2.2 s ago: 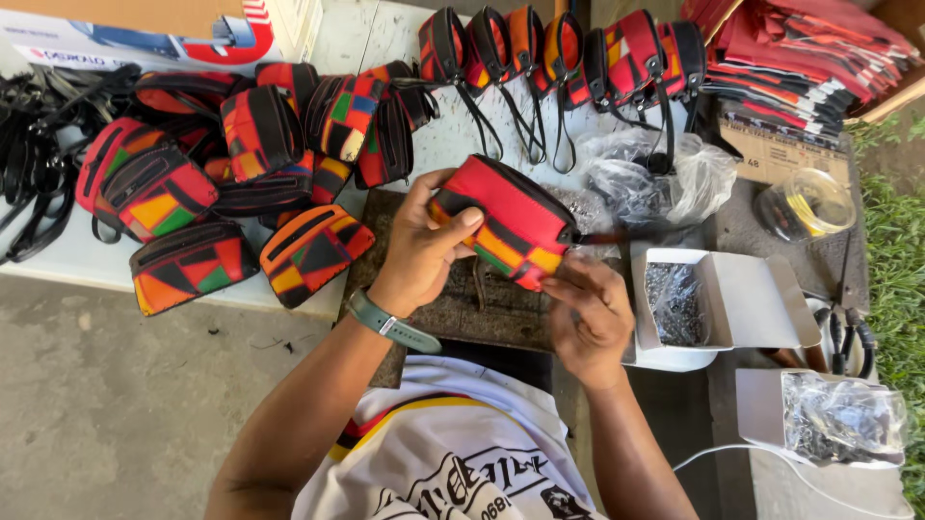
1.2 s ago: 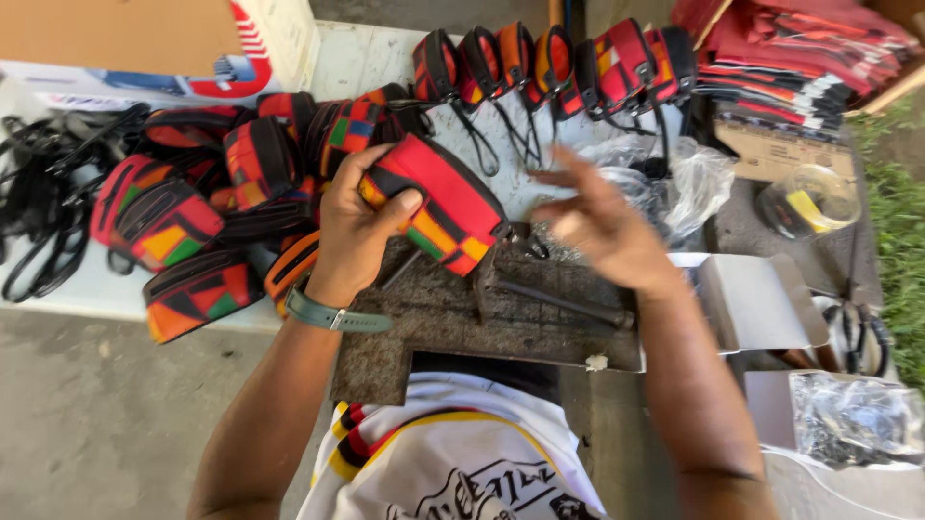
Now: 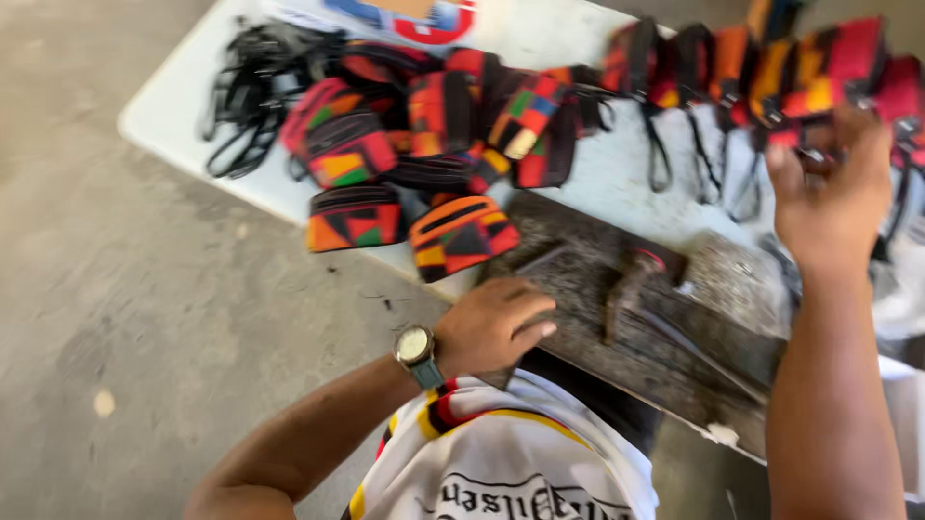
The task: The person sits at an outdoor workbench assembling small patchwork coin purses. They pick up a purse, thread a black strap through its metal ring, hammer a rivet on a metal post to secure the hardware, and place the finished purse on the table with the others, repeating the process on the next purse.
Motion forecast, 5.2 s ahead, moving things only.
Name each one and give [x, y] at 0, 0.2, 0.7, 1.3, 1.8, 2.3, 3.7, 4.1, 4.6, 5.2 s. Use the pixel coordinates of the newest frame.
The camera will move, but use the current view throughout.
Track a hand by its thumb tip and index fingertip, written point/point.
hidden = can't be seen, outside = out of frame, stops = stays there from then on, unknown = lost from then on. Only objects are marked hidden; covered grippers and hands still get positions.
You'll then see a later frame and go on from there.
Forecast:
patchwork purse with green triangle: [354, 220] [354, 220] [351, 212] [397, 83] stops
orange-topped patchwork purse: [462, 237] [462, 237] [442, 234] [600, 169] [613, 181] [613, 181] [664, 295] [690, 291] [658, 314] [671, 336]
patchwork purse with yellow and green patches: [350, 150] [350, 150] [350, 150] [356, 136] [371, 132] [363, 147] stops
left hand: [541, 323]/[539, 300] [390, 260]/[374, 207] [329, 245]/[319, 213] [403, 112]/[383, 69] [361, 126]/[344, 101] [494, 215]/[485, 201] [622, 293]/[622, 283] [704, 291]/[727, 225] [698, 286]/[690, 242] [700, 321]/[683, 291]
right hand: [774, 164]/[825, 130] [685, 260]/[713, 242] [482, 256]/[458, 225] [610, 197]/[613, 178] [616, 315]/[620, 306] [602, 365]/[604, 357] [758, 293]/[752, 280] [760, 305]/[761, 300] [661, 317]/[663, 305] [689, 333]/[727, 328]

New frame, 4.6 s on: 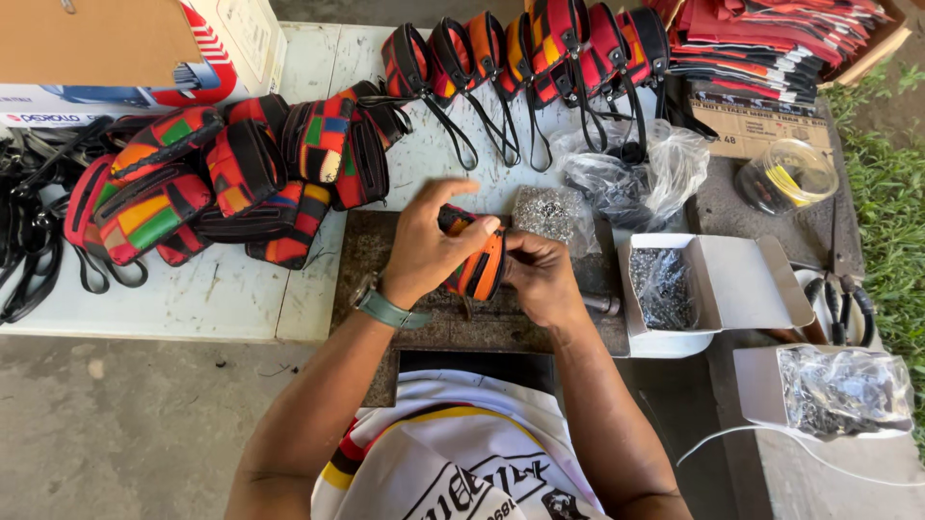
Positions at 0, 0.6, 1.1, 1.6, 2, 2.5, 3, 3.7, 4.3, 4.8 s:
orange-topped patchwork purse: [474, 256] [484, 269] [472, 260] [447, 282] [446, 280] [457, 280] [441, 277] [414, 238] [415, 258] [464, 267]
left hand: [494, 220]/[472, 187] [502, 247]/[480, 228] [492, 257]/[472, 226] [457, 267]/[443, 249] [453, 270]/[432, 254] [464, 279]/[451, 248] [446, 270]/[426, 240] [399, 222]/[385, 207] [405, 248]/[384, 229] [464, 259]/[447, 231]
right hand: [493, 260]/[491, 249] [514, 262]/[540, 245] [501, 269]/[529, 253] [538, 222]/[553, 207] [540, 214]/[556, 209] [538, 217]/[546, 217] [558, 199]/[558, 195] [553, 218]/[550, 216] [556, 348]/[560, 338] [515, 278]/[517, 269]

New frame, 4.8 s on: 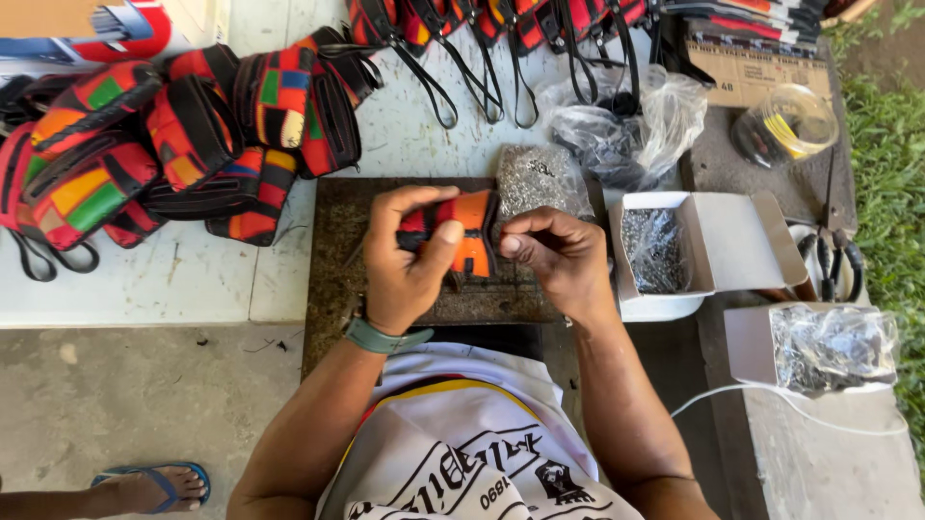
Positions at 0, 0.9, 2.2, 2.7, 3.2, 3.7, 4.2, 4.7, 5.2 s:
orange-topped patchwork purse: [454, 234] [482, 248] [418, 125] [400, 113] stops
left hand: [454, 225]/[433, 195] [480, 245]/[452, 200] [358, 208]/[329, 181] [82, 238]/[31, 236] outside [50, 231]/outside [76, 244]/outside [17, 207]/outside outside
right hand: [509, 243]/[510, 233] [511, 241]/[542, 226] [426, 173]/[429, 91] [380, 236]/[380, 157] [391, 249]/[387, 188] [320, 281]/[294, 230] [275, 311]/[242, 259] [284, 327]/[248, 279] [272, 336]/[236, 292]

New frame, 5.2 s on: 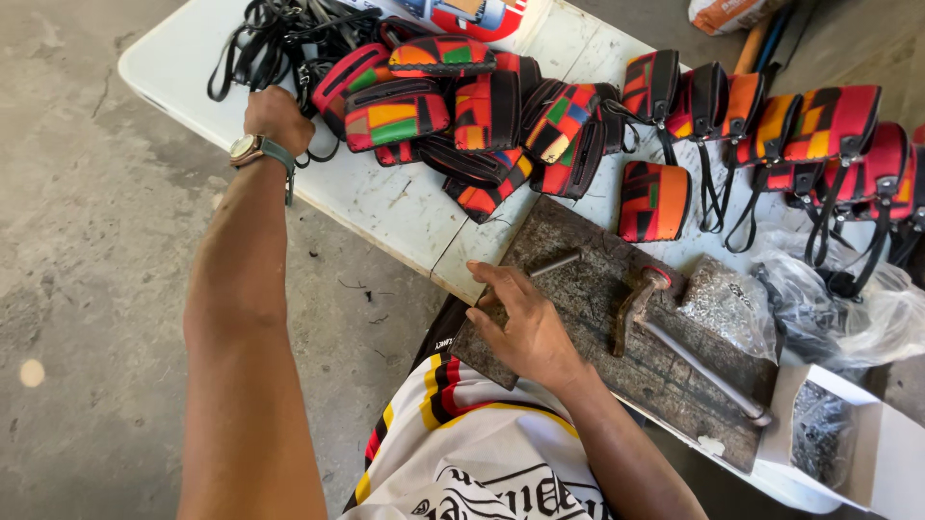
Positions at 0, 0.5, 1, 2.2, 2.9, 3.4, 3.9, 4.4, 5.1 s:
black wrist strap with metal ring: [269, 75] [273, 41] [470, 46] [663, 231] [658, 244] [662, 252] [790, 337] [862, 328] [738, 286]
bunch of black straps: [275, 65] [278, 33] [431, 42] [679, 235] [702, 240] stops
clear plastic bag of black tabs: [835, 303] [835, 303] [835, 303] [835, 303] [823, 307] [836, 304] [848, 319] [864, 342] [840, 326]
left hand: [308, 126]/[297, 117] [259, 57]/[257, 38] [413, 36]/[417, 15] [662, 235]/[666, 232] [675, 229]/[682, 227] [676, 249]/[679, 251] [784, 356]/[770, 339] [858, 341]/[821, 327] [773, 367]/[768, 367]
right hand: [472, 316]/[474, 267] [493, 314]/[497, 266] [553, 322]/[569, 273] [653, 412]/[664, 382] [839, 313]/[829, 303] [812, 356]/[802, 341] [852, 397]/[846, 344] [896, 416]/[883, 402] outside

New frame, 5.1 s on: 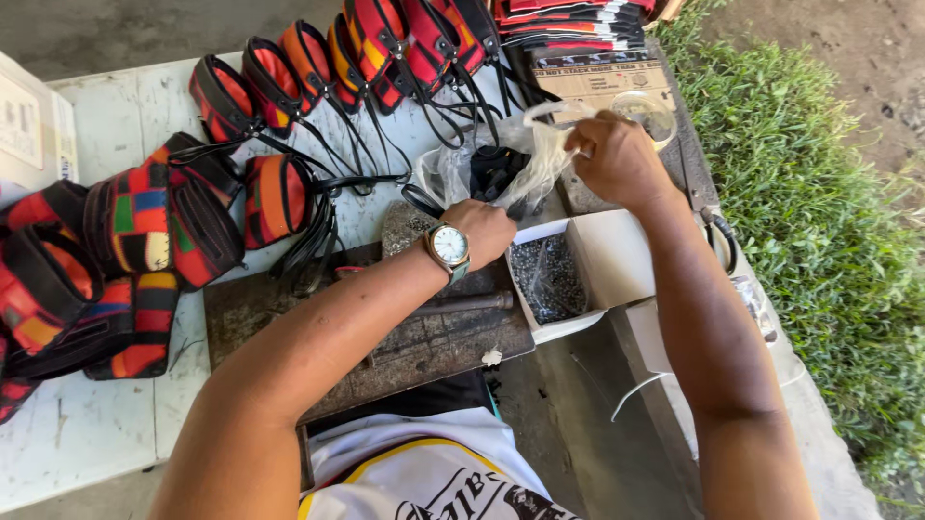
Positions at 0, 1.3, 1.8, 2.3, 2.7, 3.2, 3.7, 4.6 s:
black wrist strap with metal ring: [421, 199] [433, 200] [384, 214] [461, 144] hidden hidden hidden [321, 358]
small black leather tab: hidden hidden hidden hidden hidden hidden [530, 142] [359, 308]
left hand: [493, 235]/[493, 236] [449, 175]/[456, 156] [481, 211]/[474, 207] [477, 140]/[468, 138] [454, 141]/[448, 149] [368, 192]/[382, 180] [442, 234]/[441, 219] [324, 317]/[324, 299]
right hand: [579, 162]/[569, 151] [573, 221]/[553, 222] [528, 160]/[520, 141] [525, 111]/[520, 105] [514, 152]/[512, 122] [495, 187]/[500, 166] [524, 145]/[537, 139] [354, 317]/[368, 297]

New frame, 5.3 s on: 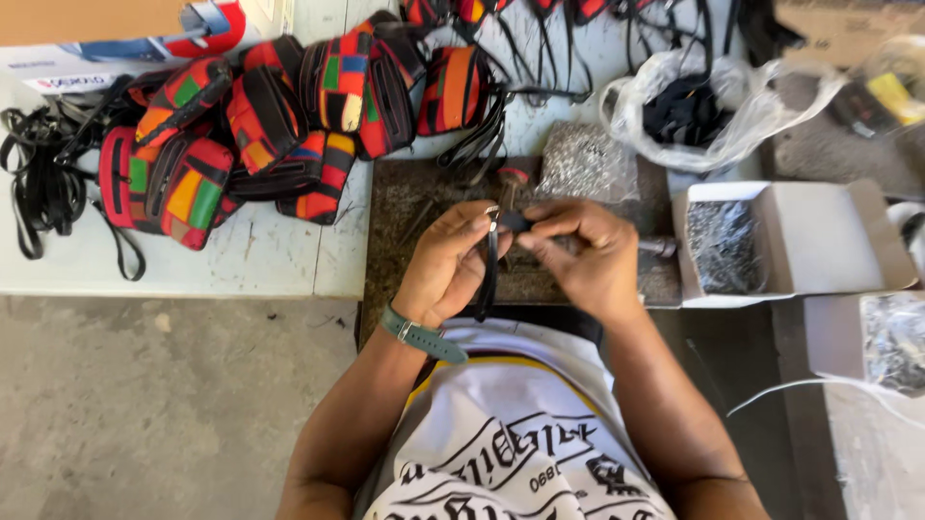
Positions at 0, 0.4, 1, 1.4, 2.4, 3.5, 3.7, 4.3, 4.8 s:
orange-topped patchwork purse: [454, 90] [454, 90] [454, 90] [454, 90] [454, 90] [448, 76] [459, 73] [482, 168] [508, 182]
black wrist strap with metal ring: [488, 267] [496, 265] [484, 291] [504, 277] [513, 282] [528, 306] [549, 295] [527, 278] [546, 297]
small black leather tab: [513, 221] [521, 234] [526, 266] [521, 271] [525, 278] [544, 227] [548, 228] [519, 219] [515, 230]
left hand: [480, 221]/[488, 212] [490, 230]/[494, 221] [505, 270]/[519, 248] [513, 286]/[515, 261] [517, 294]/[517, 273] [493, 105]/[486, 101] [475, 107]/[464, 119] [463, 184]/[463, 190] [504, 233]/[511, 223]
right hand: [526, 240]/[536, 233] [519, 252]/[526, 235] [533, 275]/[549, 272] [523, 271]/[545, 270] [537, 297]/[546, 275] [553, 233]/[543, 227] [552, 236]/[541, 229] [525, 227]/[520, 220] [524, 232]/[550, 237]

